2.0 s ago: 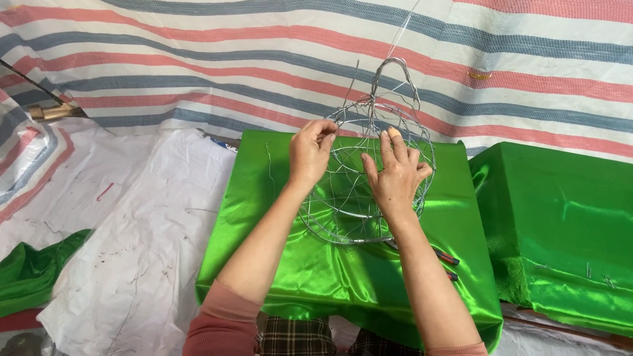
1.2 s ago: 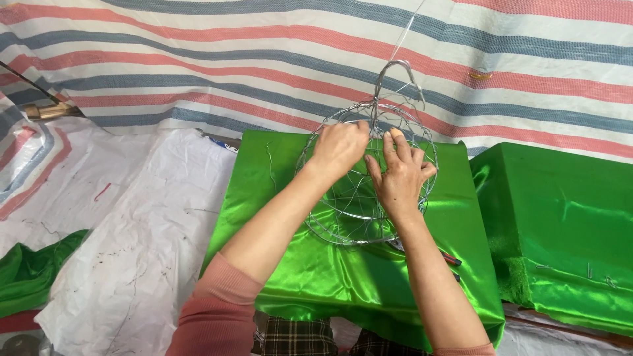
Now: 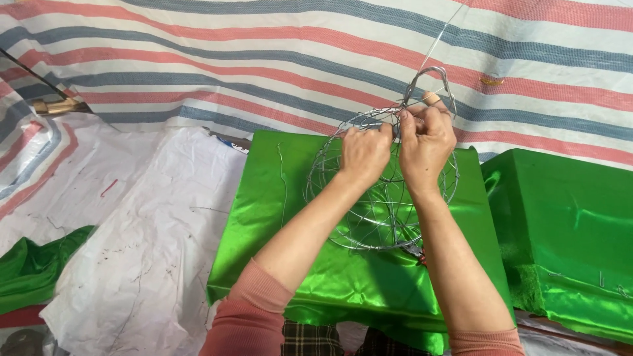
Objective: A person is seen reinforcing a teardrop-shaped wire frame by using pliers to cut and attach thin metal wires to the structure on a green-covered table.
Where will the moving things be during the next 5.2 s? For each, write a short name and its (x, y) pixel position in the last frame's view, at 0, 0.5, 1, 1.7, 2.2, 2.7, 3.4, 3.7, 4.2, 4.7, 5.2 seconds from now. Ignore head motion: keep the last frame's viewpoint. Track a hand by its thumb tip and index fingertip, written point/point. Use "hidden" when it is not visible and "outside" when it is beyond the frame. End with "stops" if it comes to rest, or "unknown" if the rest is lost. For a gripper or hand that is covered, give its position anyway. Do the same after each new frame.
left hand: (382, 134)/(386, 132) (381, 128)/(386, 138) (386, 141)/(387, 151) (388, 125)/(387, 131) (402, 160)/(386, 138) (388, 152)/(393, 137) (386, 148)/(385, 141) (370, 140)/(374, 127) (378, 142)/(370, 116) (369, 140)/(373, 127) (350, 144)/(366, 145)
right hand: (405, 111)/(407, 110) (392, 120)/(394, 111) (412, 93)/(384, 123) (428, 125)/(425, 116) (389, 127)/(410, 119) (394, 126)/(400, 119) (393, 130)/(405, 130) (390, 123)/(396, 123) (392, 122)/(402, 104) (382, 133)/(387, 121) (376, 134)/(389, 113)

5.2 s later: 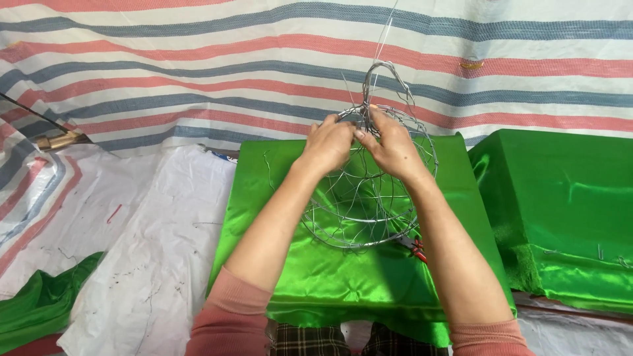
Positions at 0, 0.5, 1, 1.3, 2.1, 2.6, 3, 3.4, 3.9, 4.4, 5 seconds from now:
left hand: (334, 145)/(351, 145) (330, 132)/(349, 119) (355, 135)/(359, 137) (353, 138)/(354, 135) (348, 137)/(355, 132) (347, 140)/(350, 118) (356, 138)/(364, 132) (355, 140)/(364, 137) (360, 140)/(366, 122) (354, 85)/(357, 77) (349, 97)/(354, 94)
right hand: (356, 134)/(368, 111) (365, 117)/(368, 102) (363, 125)/(365, 108) (358, 128)/(370, 112) (361, 132)/(367, 110) (362, 130)/(368, 112) (368, 133)/(368, 116) (368, 135)/(366, 118) (371, 130)/(377, 107) (375, 136)/(385, 108) (372, 131)/(374, 109)

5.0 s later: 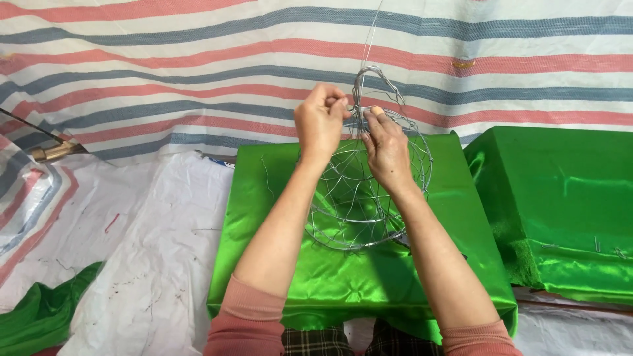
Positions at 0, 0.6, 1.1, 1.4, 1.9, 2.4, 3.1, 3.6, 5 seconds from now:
teardrop-shaped wire frame: (363, 174) (365, 173) (362, 173) (361, 173) (359, 172) (360, 172) (343, 132) (349, 174) (359, 191)
left hand: (341, 100)/(345, 96) (352, 99)/(353, 75) (343, 144)/(339, 119) (339, 124)/(339, 107) (317, 151)/(295, 113) (334, 166)/(323, 133) (311, 142)/(284, 111) (343, 185)/(325, 156) (348, 154)/(318, 112)
right hand: (364, 133)/(365, 111) (365, 131)/(371, 111) (343, 147)/(371, 105) (343, 148)/(365, 112) (363, 145)/(377, 116) (449, 199)/(459, 182) (414, 220)/(424, 214) (411, 257)/(421, 237) (399, 197)/(398, 161)

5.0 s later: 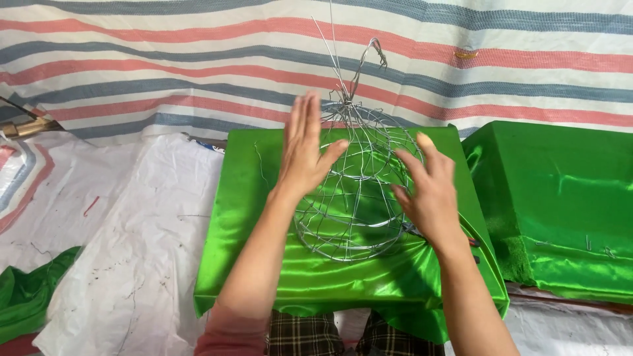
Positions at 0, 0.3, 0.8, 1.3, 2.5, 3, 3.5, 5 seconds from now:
teardrop-shaped wire frame: (356, 178) (355, 173) (356, 172) (355, 172) (365, 171) (363, 172) (361, 174) (360, 165)
left hand: (347, 140)/(317, 94) (369, 161)/(336, 96) (373, 168)/(357, 108) (340, 170)/(331, 116) (339, 163)/(346, 134) (332, 142)/(334, 131) (335, 169)/(335, 163) (332, 239)/(313, 221)
right hand: (395, 186)/(397, 149) (381, 146)/(381, 124) (409, 139)/(397, 121) (390, 166)/(394, 125) (354, 166)/(363, 167) (353, 169)/(361, 167) (353, 170)/(359, 170) (402, 237)/(412, 223)

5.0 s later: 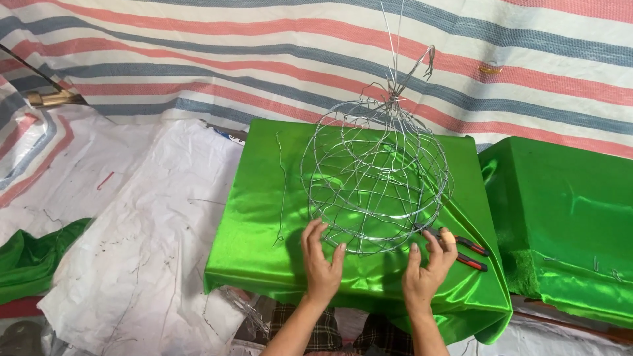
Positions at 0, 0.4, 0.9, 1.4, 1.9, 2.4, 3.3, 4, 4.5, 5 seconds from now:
left hand: (343, 241)/(325, 222) (354, 260)/(341, 243) (365, 278)/(363, 249) (366, 274)/(369, 253) (362, 273)/(353, 240) (366, 285)/(353, 249) (379, 291)/(371, 248) (381, 292)/(380, 255) (330, 267)/(328, 247) (339, 268)/(337, 248)
right hand: (413, 246)/(424, 232) (422, 231)/(428, 221) (384, 263)/(385, 252) (408, 266)/(419, 264) (388, 249)/(381, 244) (383, 251)/(380, 247) (382, 252)/(380, 245) (391, 252)/(384, 252) (398, 272)/(403, 264) (351, 291)/(350, 277)

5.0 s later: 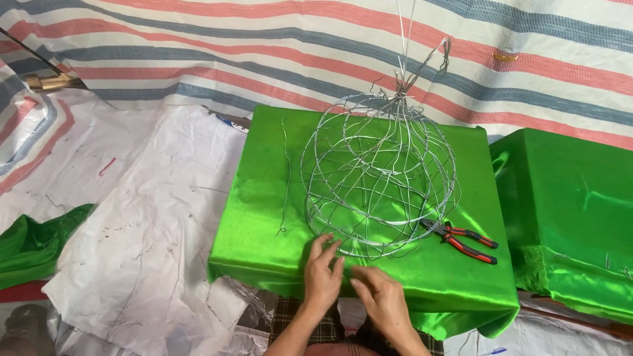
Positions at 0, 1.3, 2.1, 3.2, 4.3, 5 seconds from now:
teardrop-shaped wire frame: (381, 172) (382, 170) (379, 169) (379, 119) (383, 137) (390, 145)
left hand: (342, 260)/(341, 240) (354, 247)/(356, 249) (349, 256)/(353, 241) (380, 196)/(382, 188) (384, 218)/(382, 220) (383, 227)/(382, 226)
right hand: (355, 284)/(353, 269) (351, 245)/(351, 244) (394, 254)/(393, 243) (385, 225)/(397, 202) (389, 227)/(390, 237) (383, 246)/(387, 247)

